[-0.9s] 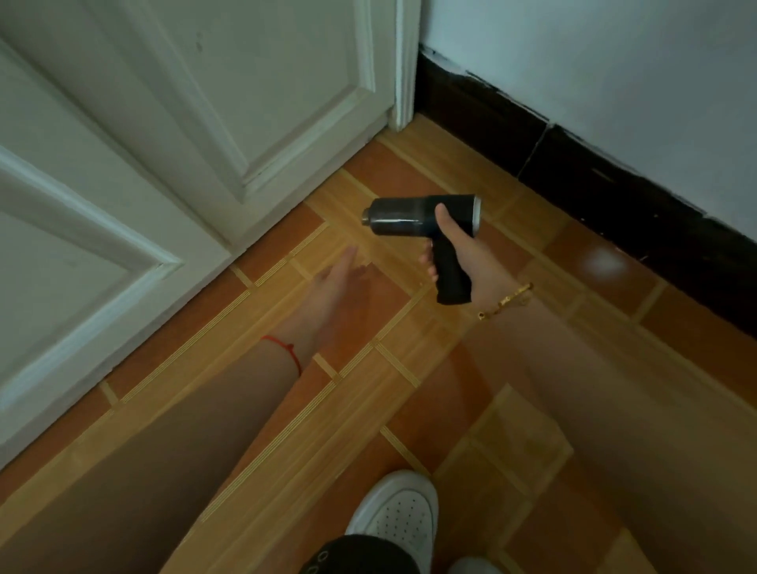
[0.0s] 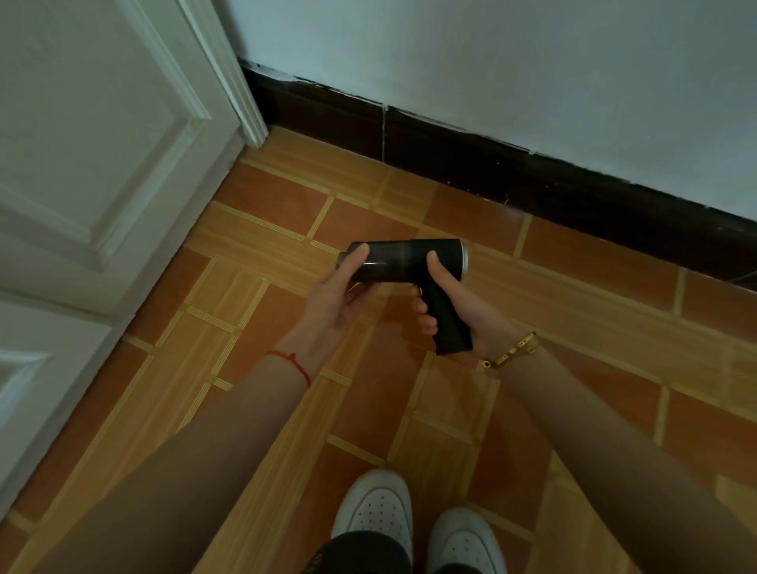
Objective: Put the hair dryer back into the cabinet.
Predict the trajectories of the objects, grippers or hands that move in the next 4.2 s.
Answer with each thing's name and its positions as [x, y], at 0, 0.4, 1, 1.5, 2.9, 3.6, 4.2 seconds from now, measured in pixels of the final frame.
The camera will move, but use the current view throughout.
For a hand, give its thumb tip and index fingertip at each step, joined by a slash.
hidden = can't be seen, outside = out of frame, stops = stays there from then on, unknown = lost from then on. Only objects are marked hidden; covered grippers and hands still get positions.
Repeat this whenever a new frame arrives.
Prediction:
black handheld hair dryer: [420, 267] [434, 265] [492, 165] hidden hidden hidden hidden
left hand: [368, 251]/[368, 257] [382, 246]/[382, 251] [389, 128]/[381, 155] unknown
right hand: [424, 257]/[413, 296] [438, 254]/[425, 293] [508, 130]/[484, 222] unknown

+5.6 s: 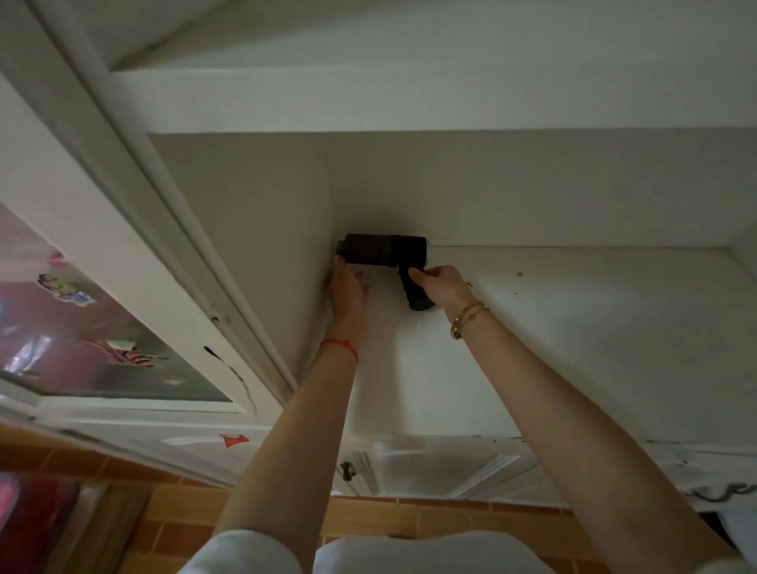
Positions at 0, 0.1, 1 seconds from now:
right hand: [409, 270]/[411, 289] [407, 268]/[415, 287] [402, 261]/[422, 278]

